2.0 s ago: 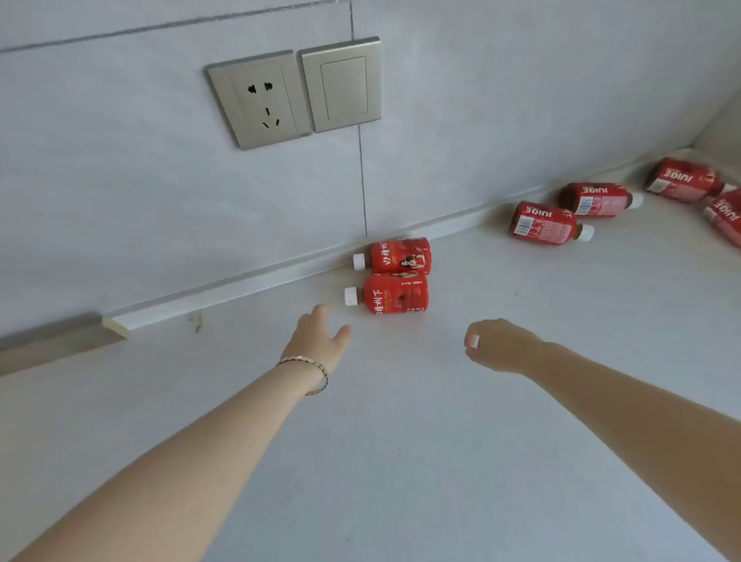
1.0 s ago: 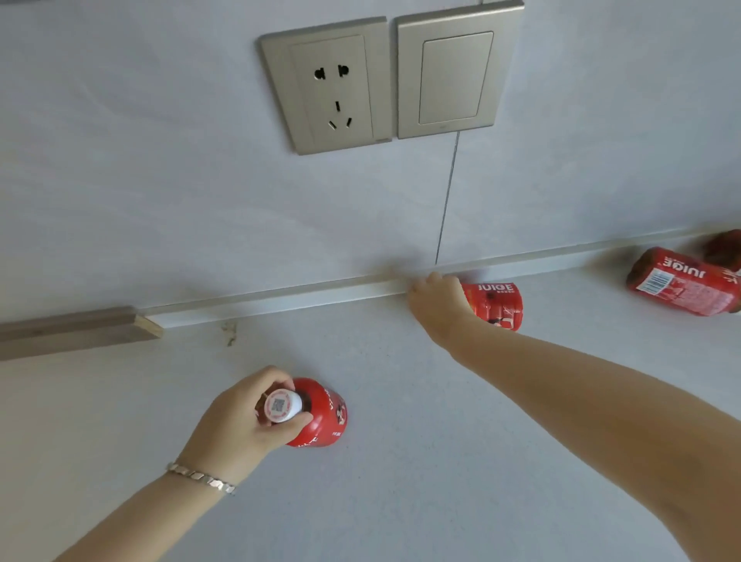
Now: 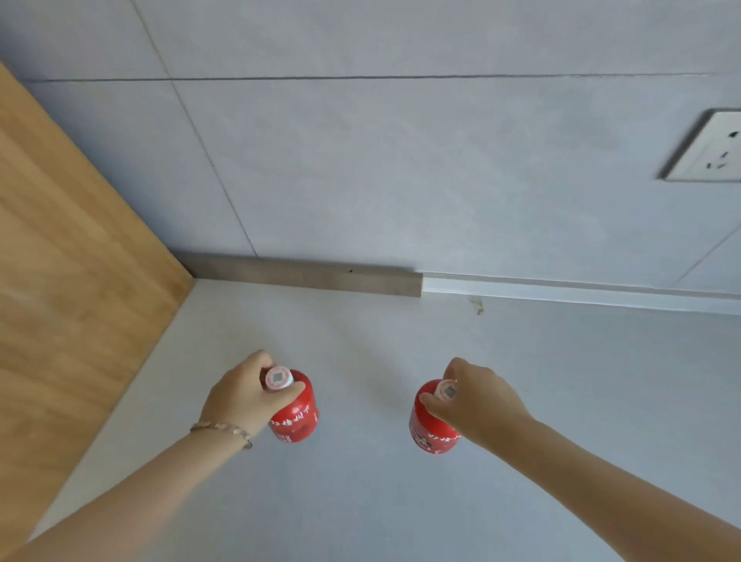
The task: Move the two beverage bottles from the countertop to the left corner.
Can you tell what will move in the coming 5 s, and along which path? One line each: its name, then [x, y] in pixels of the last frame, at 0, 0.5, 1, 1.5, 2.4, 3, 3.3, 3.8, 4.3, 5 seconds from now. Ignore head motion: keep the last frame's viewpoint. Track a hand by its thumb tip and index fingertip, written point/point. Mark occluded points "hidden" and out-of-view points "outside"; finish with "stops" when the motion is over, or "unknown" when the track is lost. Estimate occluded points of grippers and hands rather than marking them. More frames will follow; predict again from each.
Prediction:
red juice bottle: [291, 406] [199, 356] [193, 349] stops
red juice bottle: [434, 419] [275, 344] [265, 326] stops
left hand: [299, 379]/[270, 386] [188, 343]/[170, 336] [233, 394]/[234, 398] [652, 463]/[667, 479] outside outside outside outside outside outside
right hand: [424, 388]/[442, 380] [248, 327]/[272, 315] [311, 396]/[328, 386] outside outside outside outside outside outside outside

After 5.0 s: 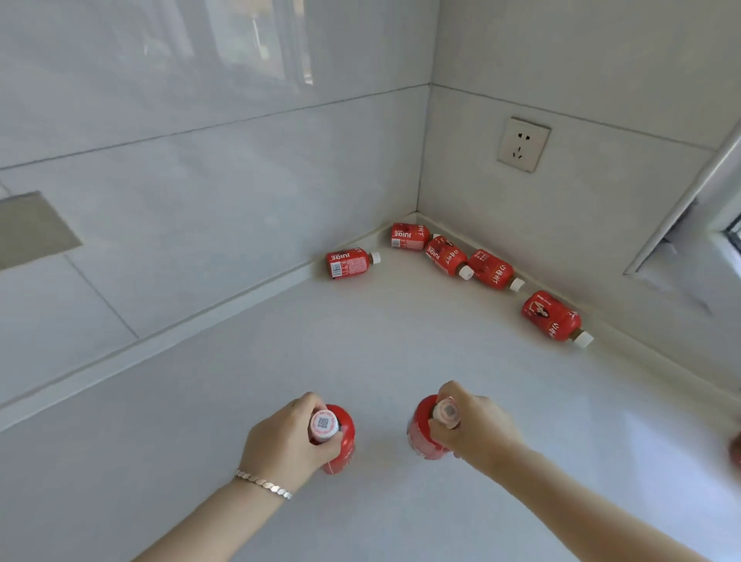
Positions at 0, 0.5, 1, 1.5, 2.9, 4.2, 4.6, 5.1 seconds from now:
red juice bottle: [430, 428] outside outside outside hidden hidden hidden hidden
red juice bottle: [333, 438] outside outside outside hidden hidden hidden hidden
red juice bottle: [553, 317] [553, 317] [553, 317] [553, 317] [553, 317] [470, 306] [431, 300] [431, 300]
red juice bottle: [350, 263] [350, 263] [350, 263] [350, 263] [350, 263] [350, 263] [343, 260] [377, 289]
left hand: [346, 430]/[324, 425] outside unknown
right hand: [433, 422]/[436, 405] outside outside outside [550, 424]/[546, 419] [476, 286]/[493, 298] [430, 289]/[443, 288] [431, 292]/[443, 288]

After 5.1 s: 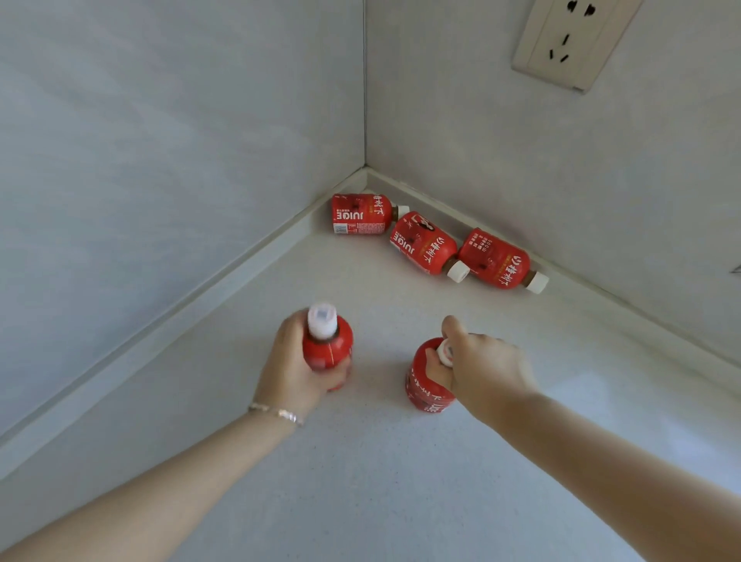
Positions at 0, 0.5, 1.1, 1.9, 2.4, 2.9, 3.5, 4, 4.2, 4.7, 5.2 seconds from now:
red juice bottle: [431, 375] [430, 381] outside hidden hidden hidden hidden hidden hidden hidden hidden
red juice bottle: [328, 342] [349, 385] outside hidden hidden hidden hidden hidden hidden hidden hidden
red juice bottle: [497, 260] [497, 260] [497, 260] [497, 260] [497, 260] [497, 260] [497, 260] [497, 260] [497, 260] [497, 260] [516, 284]
left hand: [353, 359]/[325, 315] [361, 391]/[330, 366] outside unknown
right hand: [425, 345]/[442, 330] [427, 346]/[444, 328] outside unknown

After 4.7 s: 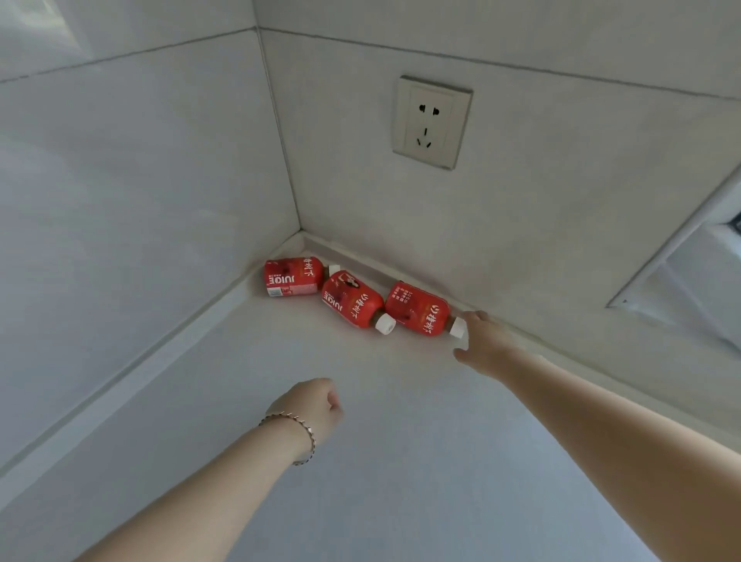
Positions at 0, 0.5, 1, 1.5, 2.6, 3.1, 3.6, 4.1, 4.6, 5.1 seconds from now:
red juice bottle: [420, 309] [431, 331] [498, 403] [478, 392] [506, 492] hidden hidden hidden hidden hidden
red juice bottle: [354, 300] [354, 300] [339, 309] [331, 313] [393, 496] hidden hidden hidden hidden hidden
left hand: [330, 404]/[336, 413] [338, 394]/[342, 398] [362, 353]/[379, 313] [354, 346]/[363, 331] [403, 535]/[373, 486] unknown
right hand: [456, 351]/[461, 317] [446, 354]/[463, 345] [492, 356]/[510, 359] [530, 388]/[529, 410] [500, 491]/[504, 475] outside unknown

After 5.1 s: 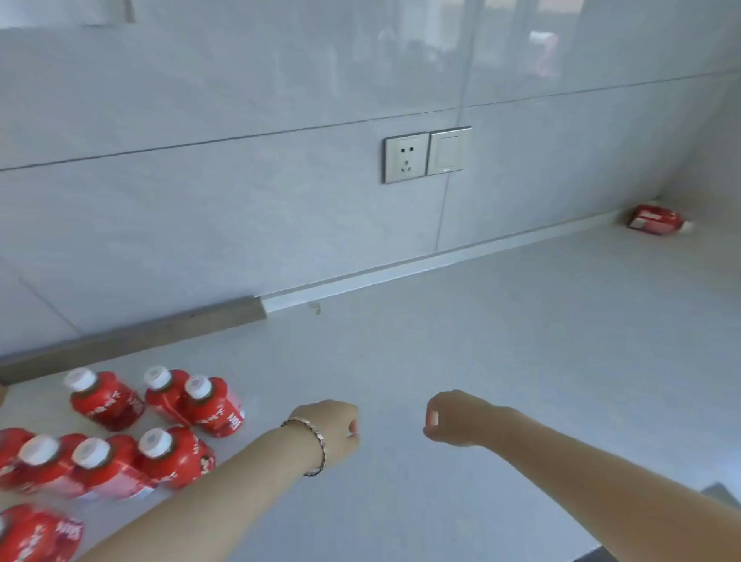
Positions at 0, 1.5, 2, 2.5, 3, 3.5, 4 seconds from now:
red juice bottle: [656, 220] [660, 224] [696, 257] [734, 320] outside outside outside
left hand: [354, 427]/[354, 427] [687, 234]/[694, 209] [720, 262]/[723, 240] outside outside outside outside
right hand: [428, 423]/[429, 424] outside outside outside outside outside outside

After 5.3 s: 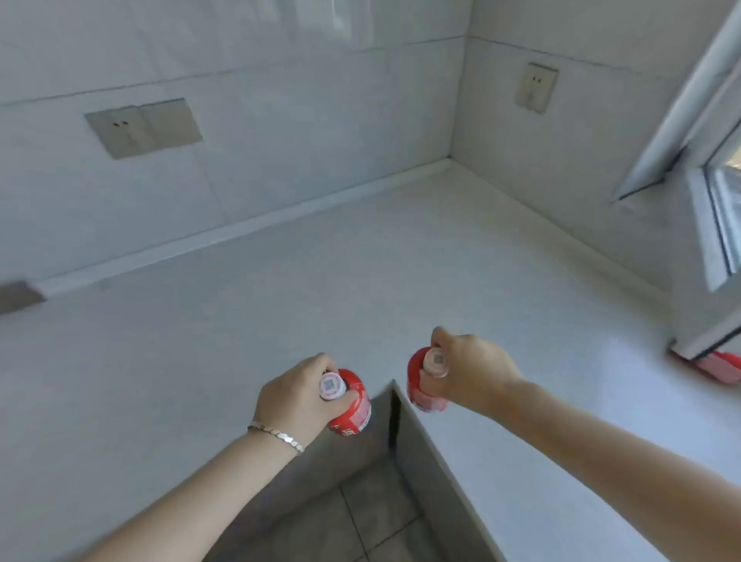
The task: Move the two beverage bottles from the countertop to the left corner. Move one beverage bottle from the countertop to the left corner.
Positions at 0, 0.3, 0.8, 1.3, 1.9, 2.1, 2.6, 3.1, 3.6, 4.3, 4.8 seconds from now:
red juice bottle: [345, 402] [28, 458] outside outside hidden hidden hidden hidden hidden hidden outside
red juice bottle: [427, 379] [156, 406] outside outside outside stops
red juice bottle: [720, 366] [720, 366] [720, 366] [720, 366] [720, 366] [720, 366] [720, 366] [693, 354] [684, 364] [459, 410] [79, 449]
left hand: [357, 385]/[335, 378] [69, 434]/[47, 428] outside outside [114, 393]/[113, 398] [236, 372]/[236, 378] [537, 400]/[539, 404] [572, 392]/[583, 397] [557, 386]/[568, 390] [373, 409]/[375, 420] outside
right hand: [426, 370]/[434, 351] [163, 391]/[183, 369] outside outside [210, 395]/[229, 390] [352, 411]/[364, 419] [689, 485]/[688, 482] outside [707, 381]/[720, 383] [471, 395]/[479, 391] [21, 445]/[39, 428]

